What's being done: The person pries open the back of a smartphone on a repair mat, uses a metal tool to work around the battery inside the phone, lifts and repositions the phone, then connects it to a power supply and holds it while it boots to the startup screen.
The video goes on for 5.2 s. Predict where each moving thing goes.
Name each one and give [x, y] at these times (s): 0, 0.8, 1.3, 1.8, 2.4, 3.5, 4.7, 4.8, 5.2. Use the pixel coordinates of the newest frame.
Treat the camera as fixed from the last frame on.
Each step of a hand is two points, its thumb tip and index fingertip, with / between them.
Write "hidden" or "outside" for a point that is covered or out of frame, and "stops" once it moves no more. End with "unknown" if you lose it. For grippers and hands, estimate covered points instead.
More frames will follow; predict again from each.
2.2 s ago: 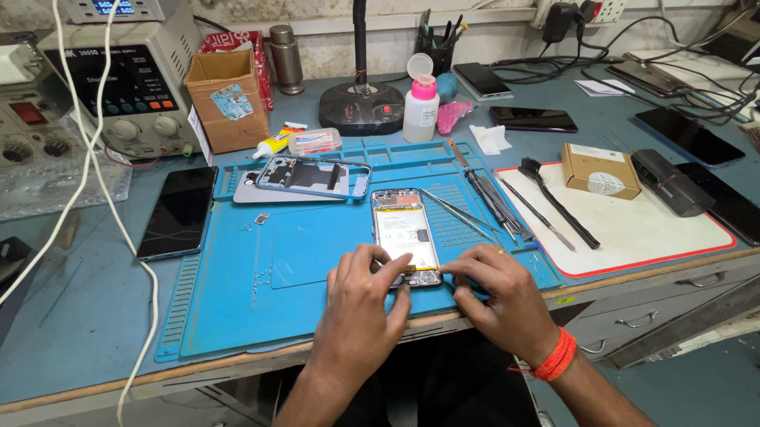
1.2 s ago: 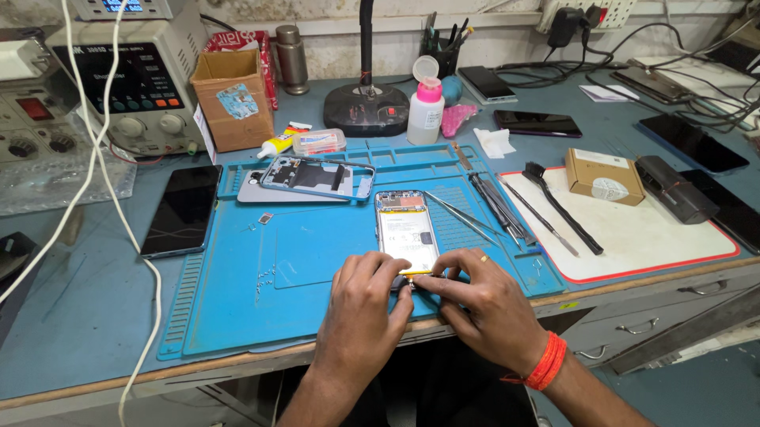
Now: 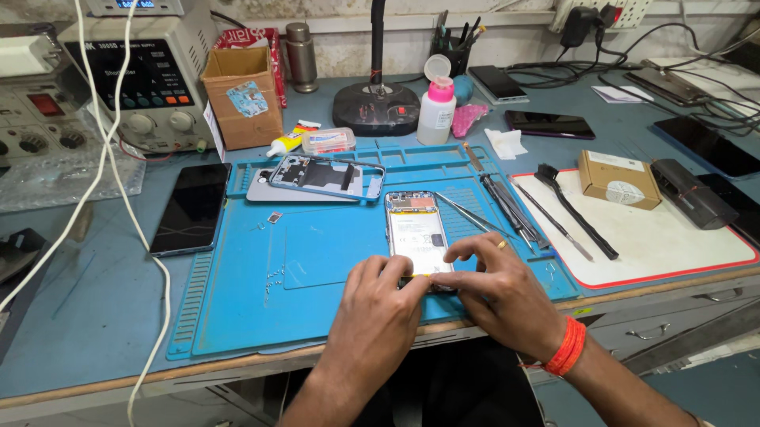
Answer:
left hand: [414, 300]/[423, 286] [405, 302]/[408, 287] [410, 298]/[410, 280] [409, 297]/[410, 282] [397, 299]/[418, 283] [408, 292]/[414, 282] stops
right hand: [463, 289]/[434, 278] [460, 308]/[431, 288] [460, 307]/[427, 288] [454, 289]/[433, 284] [456, 296]/[426, 280] [460, 301]/[431, 277] [453, 291]/[432, 270] stops

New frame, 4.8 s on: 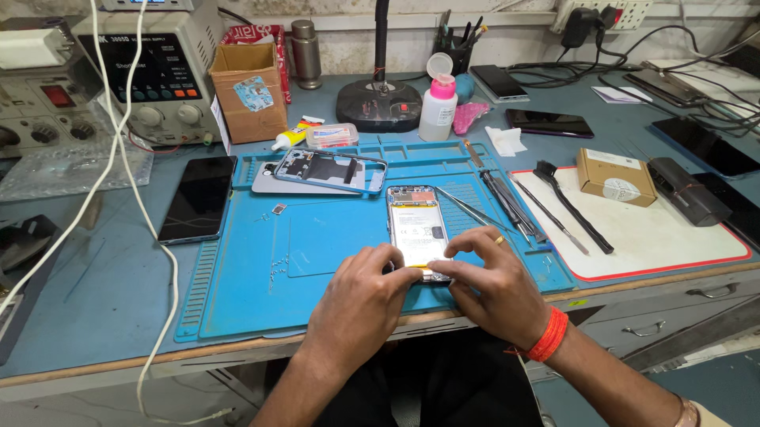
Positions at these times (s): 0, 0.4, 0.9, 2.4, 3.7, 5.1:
metal tweezers: [470, 210] [470, 210] [470, 210] [470, 210] [480, 216] [465, 228]
left hand: [408, 283]/[417, 275] [407, 283]/[412, 270] [406, 282]/[410, 273] [399, 288]/[414, 276] [401, 284]/[414, 255] [403, 264]/[413, 247]
right hand: [454, 283]/[432, 264] [452, 288]/[430, 277] [449, 285]/[431, 273] [449, 290]/[431, 272] [488, 224]/[499, 224] [447, 247]/[456, 227]

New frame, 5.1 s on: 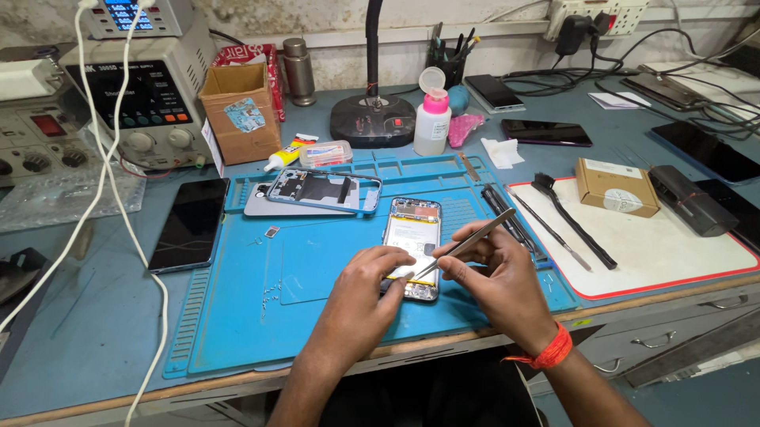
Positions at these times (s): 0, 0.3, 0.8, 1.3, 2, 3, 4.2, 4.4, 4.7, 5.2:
left hand: [401, 283]/[411, 264] [402, 283]/[413, 261] [405, 279]/[393, 235] [413, 285]/[397, 235] [414, 284]/[401, 237] [411, 286]/[404, 244] stops

